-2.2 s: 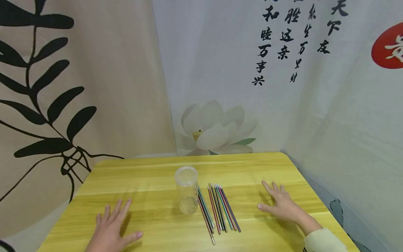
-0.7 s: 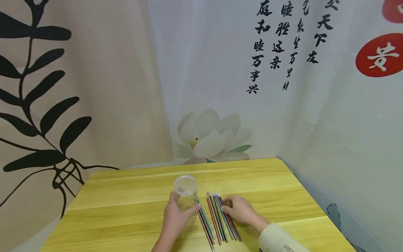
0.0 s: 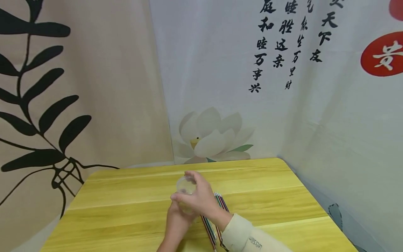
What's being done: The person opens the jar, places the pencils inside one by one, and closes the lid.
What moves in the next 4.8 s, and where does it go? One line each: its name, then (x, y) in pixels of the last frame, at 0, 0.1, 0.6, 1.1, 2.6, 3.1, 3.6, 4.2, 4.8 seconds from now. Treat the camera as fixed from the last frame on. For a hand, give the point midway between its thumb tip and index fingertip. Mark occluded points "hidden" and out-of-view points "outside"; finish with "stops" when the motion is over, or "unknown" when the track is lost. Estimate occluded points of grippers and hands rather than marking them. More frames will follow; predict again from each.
clear plastic jar: (186, 204) (186, 205) hidden hidden (186, 216) stops
translucent round lid: (186, 185) (185, 187) (185, 188) (185, 194) (187, 197) stops
right hand: (176, 182) (174, 183) (173, 186) (171, 196) (173, 198) (172, 197) (173, 198) stops

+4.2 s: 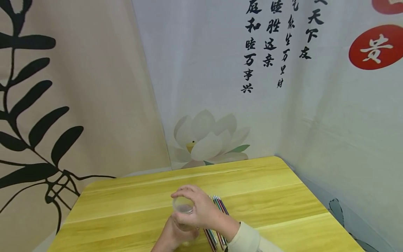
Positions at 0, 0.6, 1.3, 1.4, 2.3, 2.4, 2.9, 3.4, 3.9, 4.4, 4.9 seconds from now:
translucent round lid: (184, 204) (186, 204) (188, 205) (188, 205) (187, 204) (187, 204) (187, 203) (221, 188) (235, 200) stops
right hand: (168, 206) (171, 205) (177, 209) (178, 208) (176, 205) (177, 206) (178, 204) (213, 186) (227, 201) stops

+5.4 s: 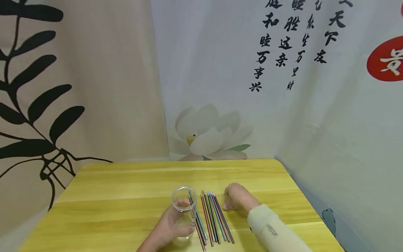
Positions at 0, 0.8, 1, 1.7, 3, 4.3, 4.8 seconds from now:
clear plastic jar: (184, 213) (185, 214) (186, 214) (186, 213) (186, 212) (184, 211) (178, 202)
left hand: (189, 217) (189, 216) (190, 215) (190, 214) (190, 213) (188, 211) (180, 203)
right hand: (221, 200) (209, 179) (201, 184) (204, 189) (192, 205) (176, 193) (177, 187)

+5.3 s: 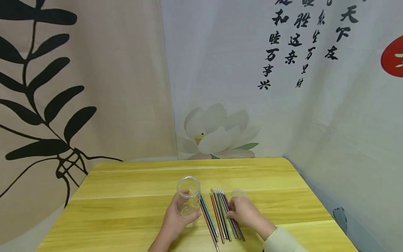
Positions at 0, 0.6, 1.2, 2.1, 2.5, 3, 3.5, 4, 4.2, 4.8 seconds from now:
purple striped pencil: (236, 220) (235, 219) (212, 163) (196, 195) (190, 203) stops
red pencil: hidden (233, 219) (233, 219) (233, 219) (233, 219) (233, 219) (230, 221) (230, 220) (224, 202) (203, 189)
right hand: (224, 209) (228, 210) (218, 149) (190, 175) (207, 180) (216, 199) (216, 204) (217, 208) (215, 190) (202, 168)

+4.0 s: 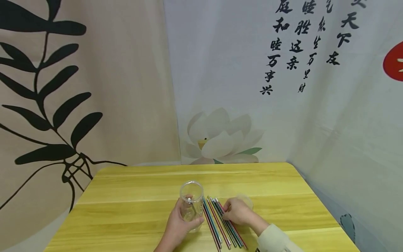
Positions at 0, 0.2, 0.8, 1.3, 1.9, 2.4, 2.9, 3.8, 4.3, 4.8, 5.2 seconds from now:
red pencil: (234, 225) (227, 207) (206, 193) (213, 179) (212, 175) (200, 203) (193, 208) stops
right hand: (220, 213) (218, 194) (205, 171) (215, 161) (213, 162) (191, 190) (200, 182) (208, 200) (208, 202) (211, 204) (211, 205)

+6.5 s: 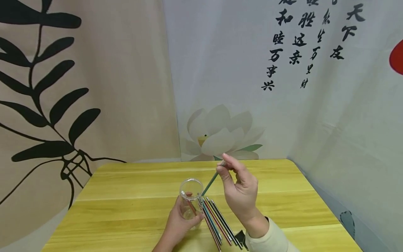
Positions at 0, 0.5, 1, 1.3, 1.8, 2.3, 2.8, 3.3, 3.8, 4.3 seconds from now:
teal pencil: (213, 180) (205, 183) (200, 200) (200, 200) (196, 206) (196, 206) hidden hidden hidden hidden
black striped pencil: (227, 225) (227, 225) (227, 225) (227, 225) (227, 225) (227, 225) (227, 225) (229, 230) (227, 229) (223, 216)
right hand: (216, 162) (206, 170) (190, 185) (189, 187) (204, 182) (215, 202) (208, 207) (199, 210) (200, 207) (205, 190)

